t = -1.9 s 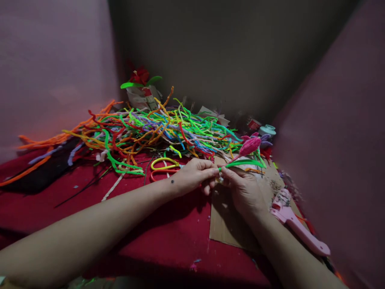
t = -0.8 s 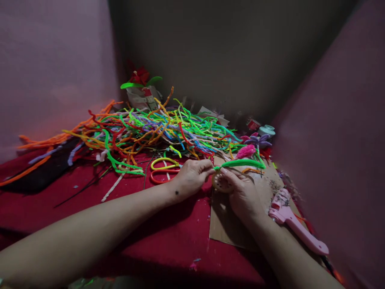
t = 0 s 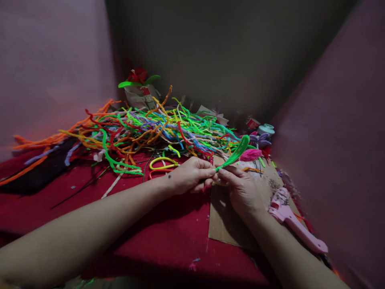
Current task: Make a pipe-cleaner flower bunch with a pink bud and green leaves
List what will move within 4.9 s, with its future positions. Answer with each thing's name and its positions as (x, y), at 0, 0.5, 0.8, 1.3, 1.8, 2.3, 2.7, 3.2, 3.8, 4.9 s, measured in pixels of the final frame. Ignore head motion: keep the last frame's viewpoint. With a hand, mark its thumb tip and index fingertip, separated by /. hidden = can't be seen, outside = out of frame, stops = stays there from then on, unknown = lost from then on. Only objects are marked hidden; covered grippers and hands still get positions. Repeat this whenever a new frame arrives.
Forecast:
left hand: (218, 172)/(215, 181) (215, 174)/(212, 178) (216, 174)/(215, 174) (217, 169)/(213, 170) (210, 174)/(211, 177) (211, 174)/(213, 175) (216, 173)/(216, 176) (213, 169)/(212, 175) (214, 171)/(211, 176) (217, 173)/(213, 179)

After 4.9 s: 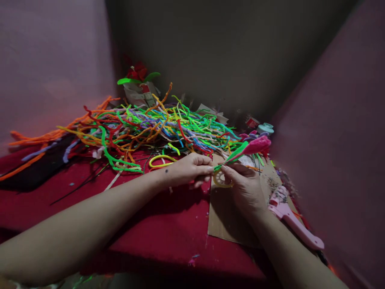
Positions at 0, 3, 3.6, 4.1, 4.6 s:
right hand: (222, 168)/(222, 170) (224, 166)/(222, 172) (223, 166)/(223, 178) (222, 170)/(223, 176) unknown

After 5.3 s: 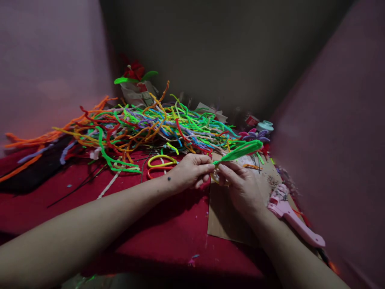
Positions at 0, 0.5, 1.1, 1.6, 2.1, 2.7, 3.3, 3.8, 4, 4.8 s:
pink pipe-cleaner flower with green leaf: (236, 153) (238, 159) (235, 163) (236, 161) (235, 162) (234, 162) (233, 161) (234, 161) (233, 162) (237, 160)
small cream spool with holes: (220, 177) (219, 179) (217, 183) (216, 183) (217, 183) (216, 187) (216, 187) (217, 187) (216, 187) (218, 184)
left hand: (216, 167)/(213, 175) (219, 170)/(213, 167) (220, 173)/(211, 176) (222, 172)/(212, 177) (212, 153)/(208, 162) (219, 170)/(220, 174) (219, 168)/(218, 175) (220, 172)/(221, 172) (222, 173)/(219, 174) (224, 172)/(221, 170)
right hand: (220, 166)/(216, 168) (218, 168)/(221, 177) (213, 172)/(216, 182) (215, 173)/(215, 175) (217, 169)/(220, 175) (215, 174)/(216, 175) (215, 175)/(214, 177) (215, 173)/(214, 175) (214, 173)/(214, 176) (217, 172)/(218, 175)

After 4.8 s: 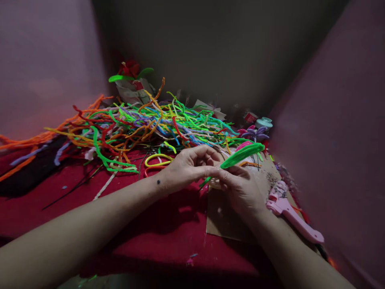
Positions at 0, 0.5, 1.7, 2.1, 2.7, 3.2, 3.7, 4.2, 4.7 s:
pink pipe-cleaner flower with green leaf: (235, 158) (236, 160) (232, 149) (225, 148) (227, 145) (228, 144) (228, 148) (232, 153) (231, 155)
small cream spool with holes: (216, 183) (217, 180) (212, 176) (211, 175) (217, 174) (217, 174) (222, 174) hidden hidden
left hand: (221, 170)/(218, 168) (216, 161)/(215, 165) (210, 165)/(205, 174) (209, 168)/(207, 173) (212, 171)/(213, 175) (214, 169)/(212, 174) (212, 165)/(209, 174) (215, 169)/(210, 179) (211, 169)/(208, 177)
right hand: (214, 170)/(215, 174) (214, 171)/(213, 172) (213, 167)/(212, 164) (212, 168)/(215, 172) (214, 161)/(215, 165) (215, 162)/(215, 165) (219, 163)/(214, 164) (220, 165)/(219, 167) (218, 163)/(220, 178)

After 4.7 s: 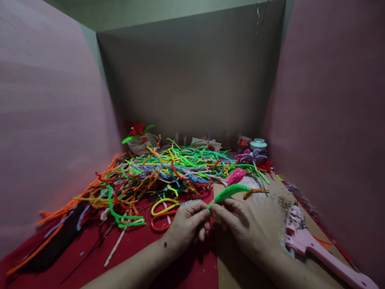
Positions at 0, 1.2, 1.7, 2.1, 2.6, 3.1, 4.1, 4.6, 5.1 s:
small cream spool with holes: hidden hidden (217, 217) (216, 218) (215, 225) (216, 223) (216, 219) (213, 221) (213, 220)
right hand: (213, 205)/(218, 221) (213, 205)/(212, 211) (212, 207)/(216, 220) (213, 207)/(214, 212) (215, 202)/(216, 222) (211, 208)/(215, 225) (214, 208)/(219, 217) (210, 209)/(210, 219) (212, 210)/(206, 206)

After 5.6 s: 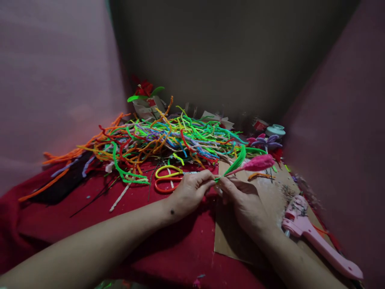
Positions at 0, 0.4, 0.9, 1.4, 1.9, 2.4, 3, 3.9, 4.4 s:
left hand: (214, 183)/(214, 191) (219, 182)/(214, 190) (215, 187)/(214, 192) (216, 183)/(212, 192) (219, 182)/(216, 191) (220, 190)/(218, 184) (219, 183)/(216, 189) (221, 183)/(216, 192) (219, 185)/(216, 196)
right hand: (220, 178)/(223, 198) (220, 181)/(216, 187) (220, 179)/(225, 194) (220, 181)/(222, 195) (221, 184)/(224, 194) (222, 184)/(220, 186) (222, 182)/(220, 191) (220, 183)/(220, 181) (220, 187)/(216, 182)

